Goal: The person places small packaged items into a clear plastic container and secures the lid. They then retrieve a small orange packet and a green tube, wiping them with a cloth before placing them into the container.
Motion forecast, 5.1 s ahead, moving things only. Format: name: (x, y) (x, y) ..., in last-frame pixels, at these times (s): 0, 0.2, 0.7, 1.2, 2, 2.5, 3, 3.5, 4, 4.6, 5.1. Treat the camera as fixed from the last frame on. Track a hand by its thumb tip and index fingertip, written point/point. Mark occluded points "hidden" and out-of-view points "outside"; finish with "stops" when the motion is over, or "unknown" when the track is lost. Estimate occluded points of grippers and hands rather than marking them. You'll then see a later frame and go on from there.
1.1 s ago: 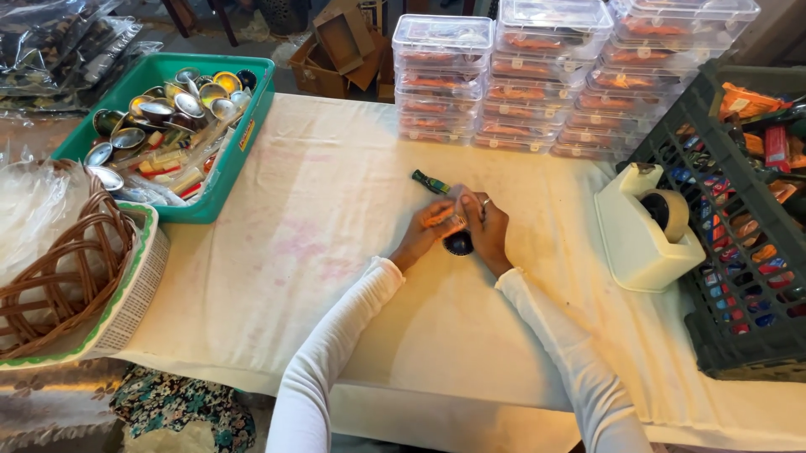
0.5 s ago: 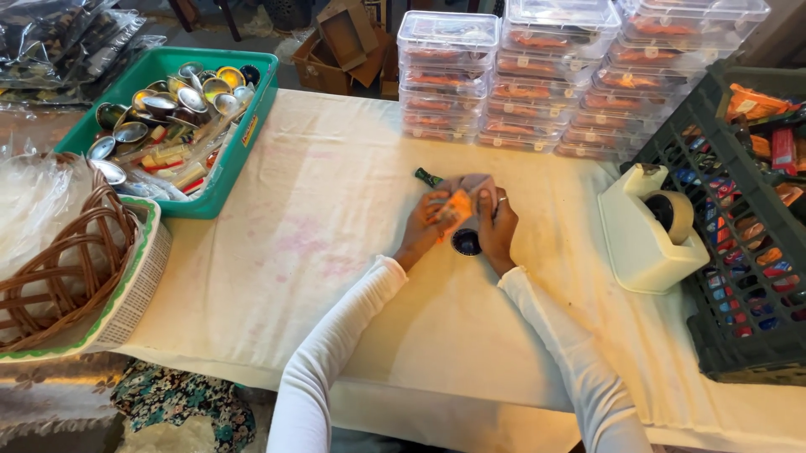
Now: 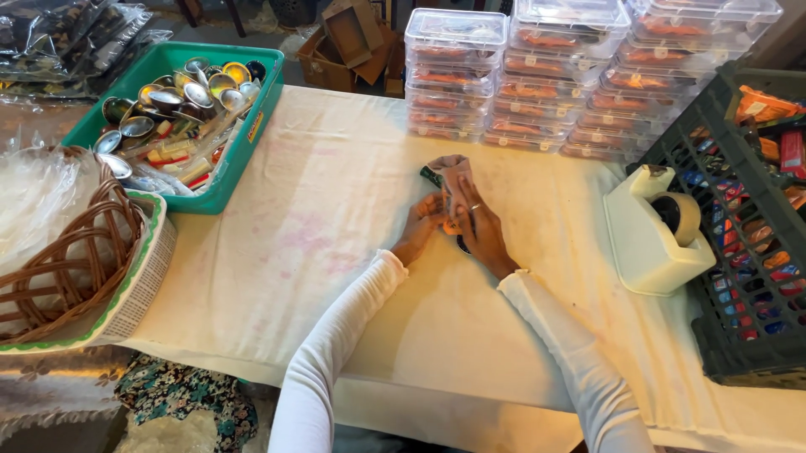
small orange packet: (447, 214) (426, 185) (430, 186) (451, 190) (429, 203) (427, 211) (435, 206) (438, 184) (444, 200) (451, 222) (468, 231)
pinkish-brown cloth: (453, 180) (438, 194) (433, 202) (431, 199) (448, 185) (442, 189) (460, 196) (452, 186) (452, 191) (471, 210) (488, 206)
left hand: (447, 213)/(450, 194) (428, 203)/(419, 181) (428, 205)/(425, 178) (416, 186)/(452, 183) (415, 185)/(443, 181) (425, 193)/(438, 189) (453, 209)/(456, 199) (437, 198)/(438, 184) (449, 223)/(451, 199) (460, 224)/(455, 203) (465, 236)/(476, 212)
right hand: (459, 207)/(462, 179) (445, 219)/(445, 190) (448, 221)/(443, 193) (441, 223)/(439, 196) (450, 213)/(454, 195) (450, 216)/(450, 192) (458, 207)/(465, 184) (460, 207)/(460, 185) (450, 220)/(449, 192) (466, 207)/(473, 200) (488, 196)/(481, 209)

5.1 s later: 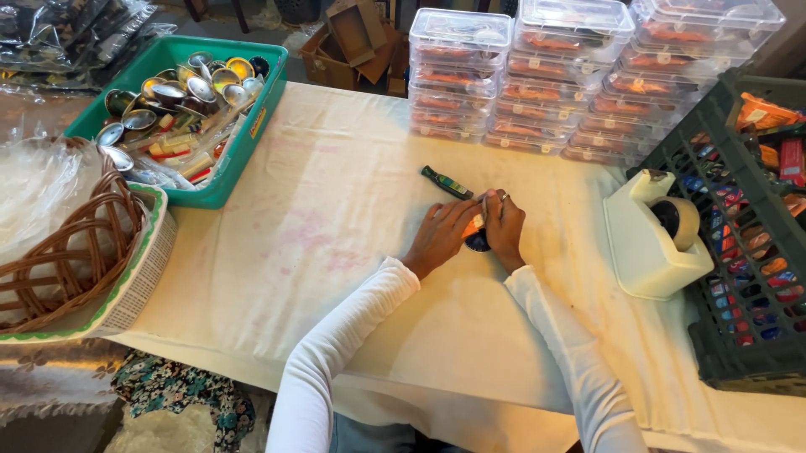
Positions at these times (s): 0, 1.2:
pinkish-brown cloth: (492, 201) (444, 184)
left hand: (469, 231)/(480, 206) (416, 188)/(458, 191)
right hand: (492, 191)/(485, 204) (446, 216)/(444, 188)

